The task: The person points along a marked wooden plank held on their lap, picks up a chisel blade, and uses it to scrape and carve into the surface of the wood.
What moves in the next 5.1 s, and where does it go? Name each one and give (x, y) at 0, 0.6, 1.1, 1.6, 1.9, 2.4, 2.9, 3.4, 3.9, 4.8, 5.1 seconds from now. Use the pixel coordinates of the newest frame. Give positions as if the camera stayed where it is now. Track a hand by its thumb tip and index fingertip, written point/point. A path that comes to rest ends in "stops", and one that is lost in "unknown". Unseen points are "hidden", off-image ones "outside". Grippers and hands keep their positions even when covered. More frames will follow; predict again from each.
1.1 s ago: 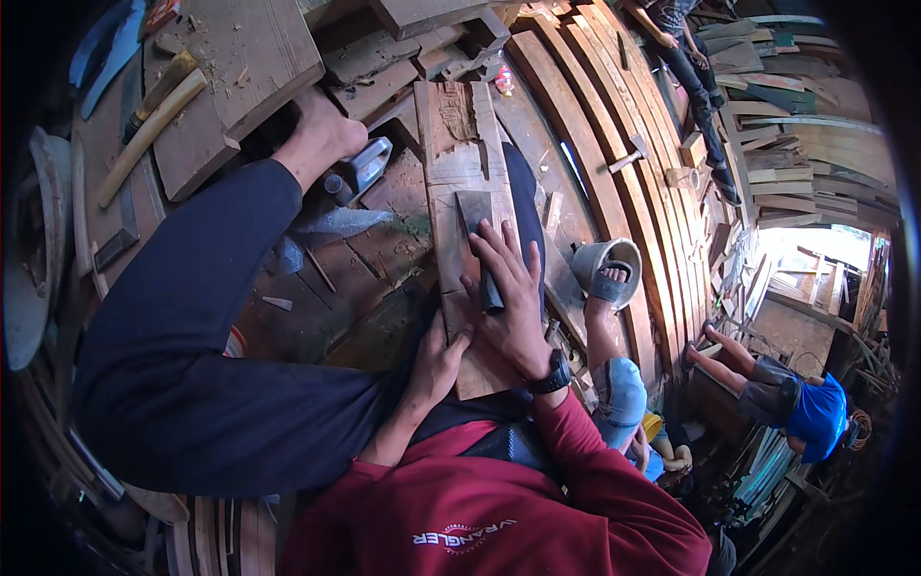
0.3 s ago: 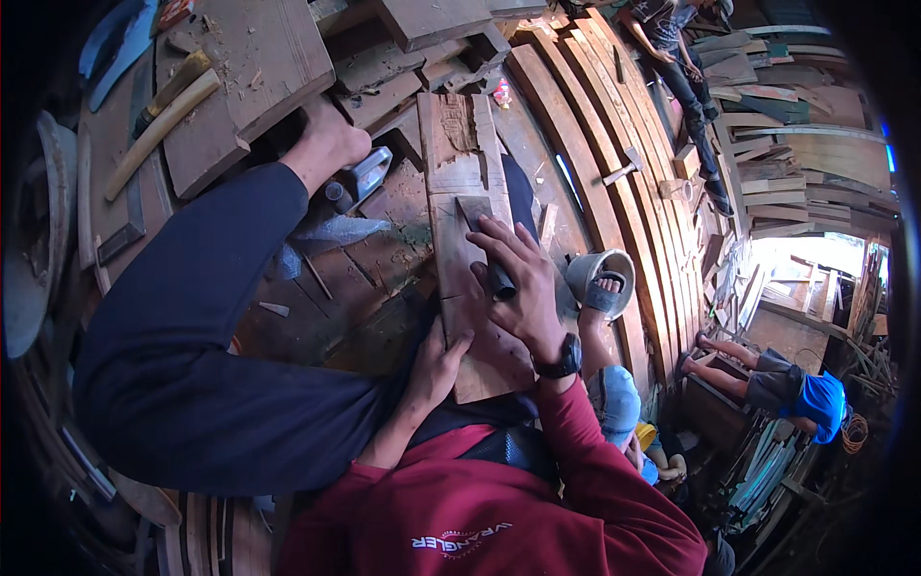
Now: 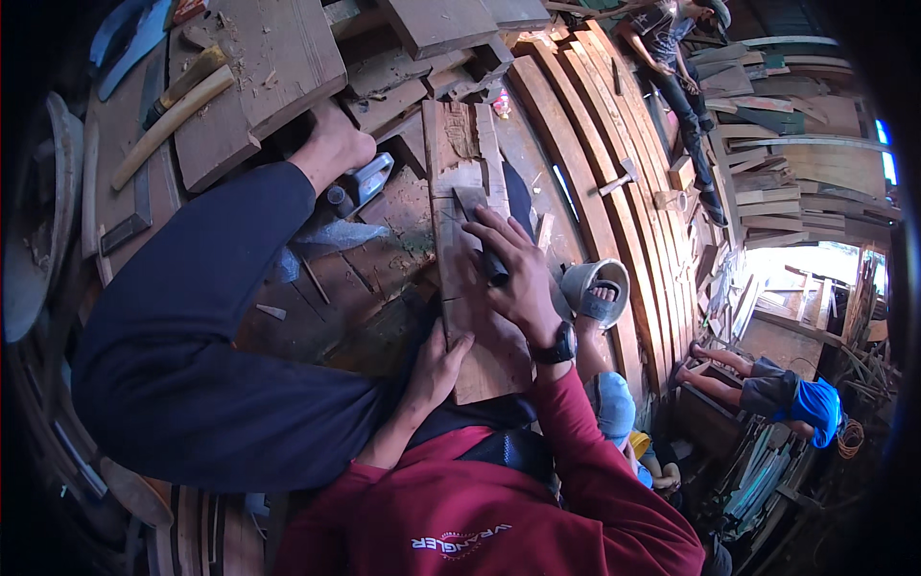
wide steel chisel with dark socket handle: (482, 236) (483, 229) (494, 227) (487, 227) (472, 226) (481, 226) (472, 229) (462, 233) (461, 230) (464, 227) (460, 223)
right hand: (473, 263)/(467, 229) (476, 248)/(468, 223) (490, 253)/(480, 225) (489, 256)/(475, 226) (473, 256)/(458, 227) (484, 248)/(467, 227) (478, 251)/(455, 229) (470, 260)/(447, 233) (463, 259)/(445, 226) (461, 252)/(450, 208) (459, 252)/(444, 209)

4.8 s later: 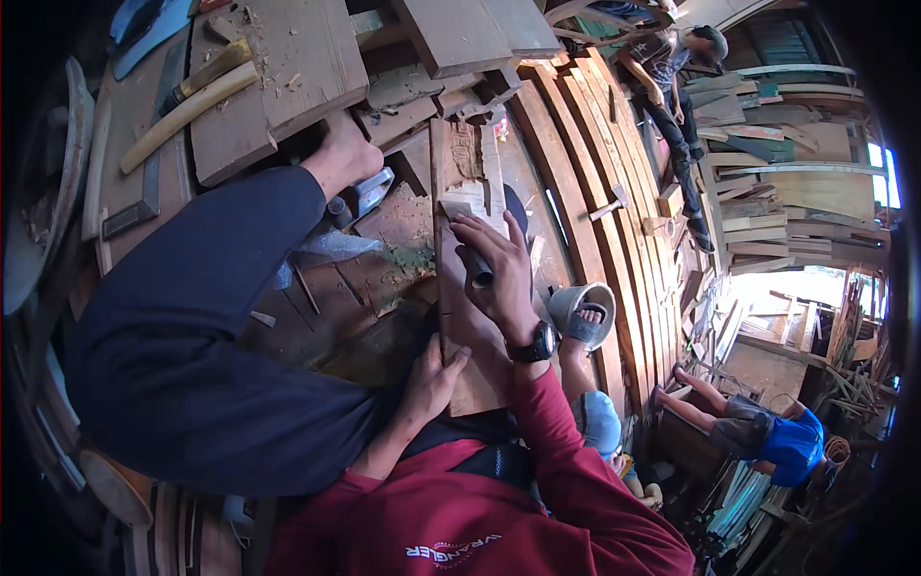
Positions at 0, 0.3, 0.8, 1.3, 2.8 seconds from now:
right hand: (462, 268)/(454, 224) (459, 268)/(448, 225) (455, 268)/(439, 225) (458, 271)/(443, 228) (450, 267)/(435, 233)

